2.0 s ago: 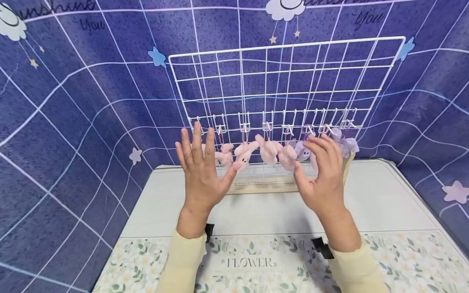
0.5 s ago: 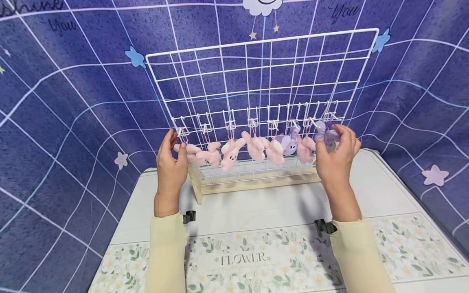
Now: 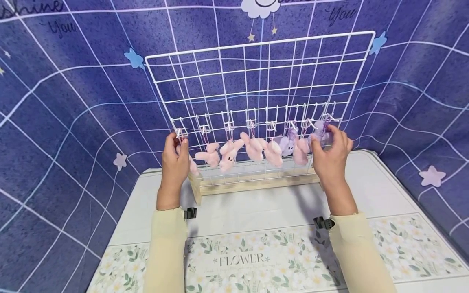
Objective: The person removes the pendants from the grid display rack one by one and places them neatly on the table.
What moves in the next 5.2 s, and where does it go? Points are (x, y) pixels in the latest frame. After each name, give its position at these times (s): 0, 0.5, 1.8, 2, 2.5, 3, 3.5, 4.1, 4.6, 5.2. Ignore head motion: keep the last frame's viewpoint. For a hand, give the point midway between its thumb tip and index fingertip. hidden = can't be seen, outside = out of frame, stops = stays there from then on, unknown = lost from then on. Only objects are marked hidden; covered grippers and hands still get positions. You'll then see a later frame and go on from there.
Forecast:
purple plush bunny pendant: (322, 138) (320, 139) (333, 144) (334, 146) (328, 154) (327, 167) (327, 183) (332, 205) (327, 209) (321, 212)
right hand: (315, 131) (314, 133) (329, 133) (329, 134) (323, 143) (318, 156) (317, 175) (317, 197) (318, 198) (309, 204)

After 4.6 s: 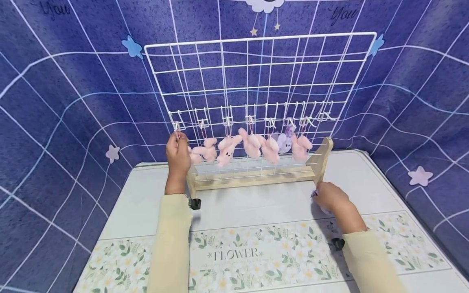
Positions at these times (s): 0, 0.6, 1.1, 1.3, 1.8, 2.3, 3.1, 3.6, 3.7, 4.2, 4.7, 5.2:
pink plush bunny pendant: (300, 147) (300, 147) (300, 147) (300, 147) (302, 150) (312, 148) (321, 142) (325, 139) (327, 139) (322, 148) (312, 157) (300, 169)
right hand: (311, 195) (303, 200) (300, 161) (298, 154) (299, 152) (308, 154) (317, 149) (320, 151) (320, 151) (317, 143) (304, 154) (294, 166)

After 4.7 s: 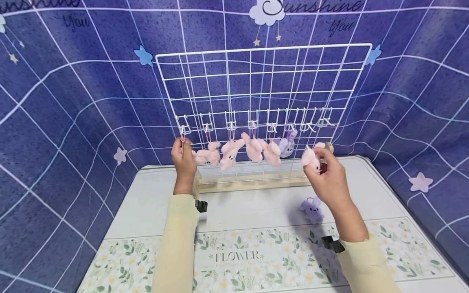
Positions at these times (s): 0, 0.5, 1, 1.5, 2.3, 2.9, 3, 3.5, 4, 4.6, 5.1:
pink plush bunny pendant: (312, 160) (300, 172) (295, 188) (298, 204) (296, 211) stops
right hand: (304, 158) (295, 170) (290, 186) (287, 201) (289, 207) (287, 208) (286, 204) (283, 174) (283, 153) (279, 154) (287, 154)

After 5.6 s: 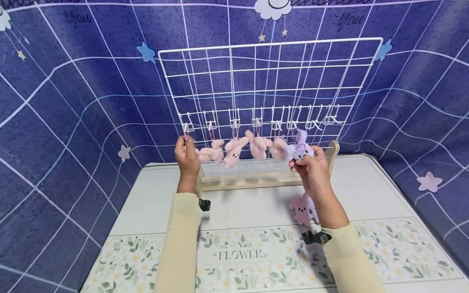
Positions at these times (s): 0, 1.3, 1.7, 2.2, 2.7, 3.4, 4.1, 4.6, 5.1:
purple plush bunny pendant: (300, 151) (300, 149) (299, 156) (292, 165) (290, 174) (285, 192) (285, 207) stops
right hand: (299, 156) (296, 150) (295, 153) (289, 161) (285, 170) (279, 187) (279, 203) stops

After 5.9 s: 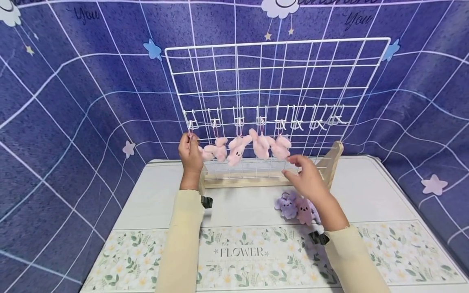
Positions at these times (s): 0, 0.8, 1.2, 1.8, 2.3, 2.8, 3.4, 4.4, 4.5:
pink plush bunny pendant: (281, 146) (279, 146) (276, 145) (277, 147) (280, 151) (276, 162) (277, 177) (273, 202) (272, 205)
right hand: (281, 166) (274, 138) (271, 135) (277, 135) (279, 136) (273, 147) (270, 157) (258, 186) (257, 187)

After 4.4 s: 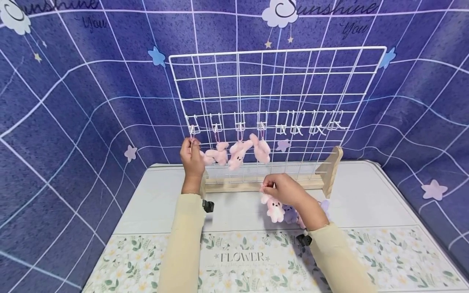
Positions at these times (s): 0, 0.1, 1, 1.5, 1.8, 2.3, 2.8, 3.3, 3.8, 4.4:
pink plush bunny pendant: (273, 207) (273, 209) (269, 216) stops
pink plush bunny pendant: (261, 150) (261, 150) (261, 150) (261, 150) (261, 150) (261, 150) (261, 156) (263, 158) (263, 154) (263, 163)
right hand: (259, 190) (258, 192) (256, 202) (256, 181) (255, 167) (260, 156) (260, 157) (259, 154) (262, 148) (266, 150)

